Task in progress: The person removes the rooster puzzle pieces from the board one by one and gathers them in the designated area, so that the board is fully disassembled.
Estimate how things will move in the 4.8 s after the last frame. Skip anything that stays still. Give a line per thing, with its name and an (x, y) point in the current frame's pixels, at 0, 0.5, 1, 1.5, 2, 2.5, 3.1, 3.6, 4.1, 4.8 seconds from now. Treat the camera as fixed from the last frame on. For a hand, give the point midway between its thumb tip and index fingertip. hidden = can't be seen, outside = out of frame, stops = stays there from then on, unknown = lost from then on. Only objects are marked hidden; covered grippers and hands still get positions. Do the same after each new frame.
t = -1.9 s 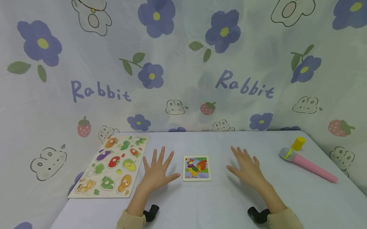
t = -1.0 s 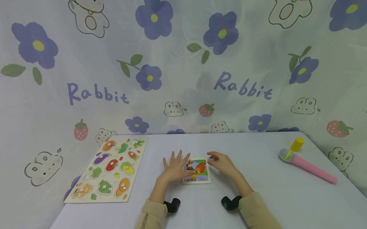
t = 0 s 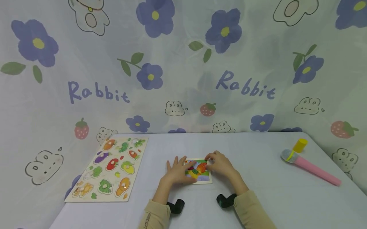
green and red rooster tail puzzle piece: (204, 162) (204, 162) (204, 162) (205, 162) (204, 161) (204, 160) (207, 158) (217, 156) (224, 156) (235, 156)
right hand: (203, 166) (202, 166) (201, 166) (201, 165) (201, 163) (201, 163) (205, 157) (217, 157) (224, 157) (235, 156)

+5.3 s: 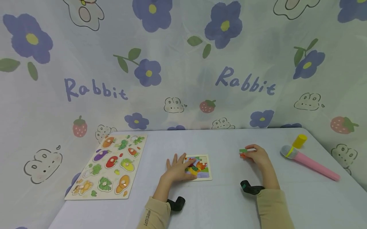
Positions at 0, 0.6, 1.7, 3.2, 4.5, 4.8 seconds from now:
green and red rooster tail puzzle piece: (243, 153) (250, 153) (256, 155) stops
right hand: (243, 153) (251, 153) (258, 154) (226, 146) (207, 152) (202, 155)

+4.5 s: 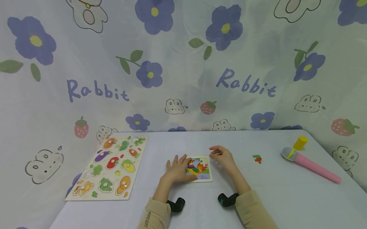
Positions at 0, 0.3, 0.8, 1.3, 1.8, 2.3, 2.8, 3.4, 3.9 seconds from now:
blue and green sky puzzle piece: (197, 161) (197, 161) (197, 161) (197, 161) (197, 160) (202, 157) (210, 154) (220, 151) (230, 149)
right hand: (208, 153) (203, 156) (197, 160) (197, 165) (195, 162) (202, 157) (211, 154) (221, 151) (231, 148)

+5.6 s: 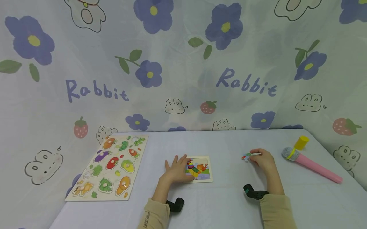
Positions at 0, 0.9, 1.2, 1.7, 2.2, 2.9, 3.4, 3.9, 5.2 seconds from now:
right hand: (249, 156) (250, 153) (241, 148) (229, 147) (217, 149) (205, 153) (198, 156) (189, 167) (190, 158)

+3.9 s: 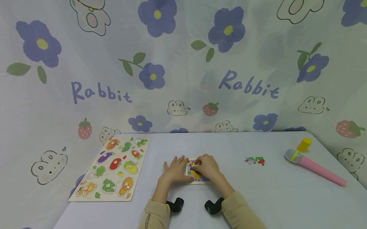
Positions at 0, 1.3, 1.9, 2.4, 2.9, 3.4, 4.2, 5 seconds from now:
rooster head puzzle piece: (192, 163) (195, 159) (207, 155) (216, 154) (225, 153) (235, 152) (240, 160) (242, 161)
right hand: (191, 168) (192, 159) (206, 156) (216, 153) (225, 152) (236, 151) (242, 160) (241, 155)

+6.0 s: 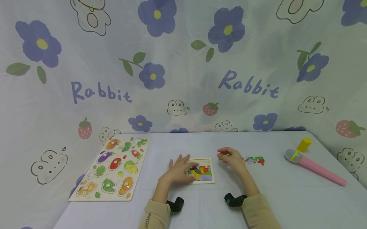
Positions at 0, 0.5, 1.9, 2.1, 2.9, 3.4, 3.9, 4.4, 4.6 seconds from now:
orange rooster feather puzzle piece: (206, 169) (206, 169) (206, 169) (206, 168) (214, 162) (223, 163) (232, 164) (243, 164) (248, 164)
right hand: (216, 154) (207, 161) (205, 170) (205, 170) (213, 161) (224, 161) (233, 164) (245, 164) (250, 165)

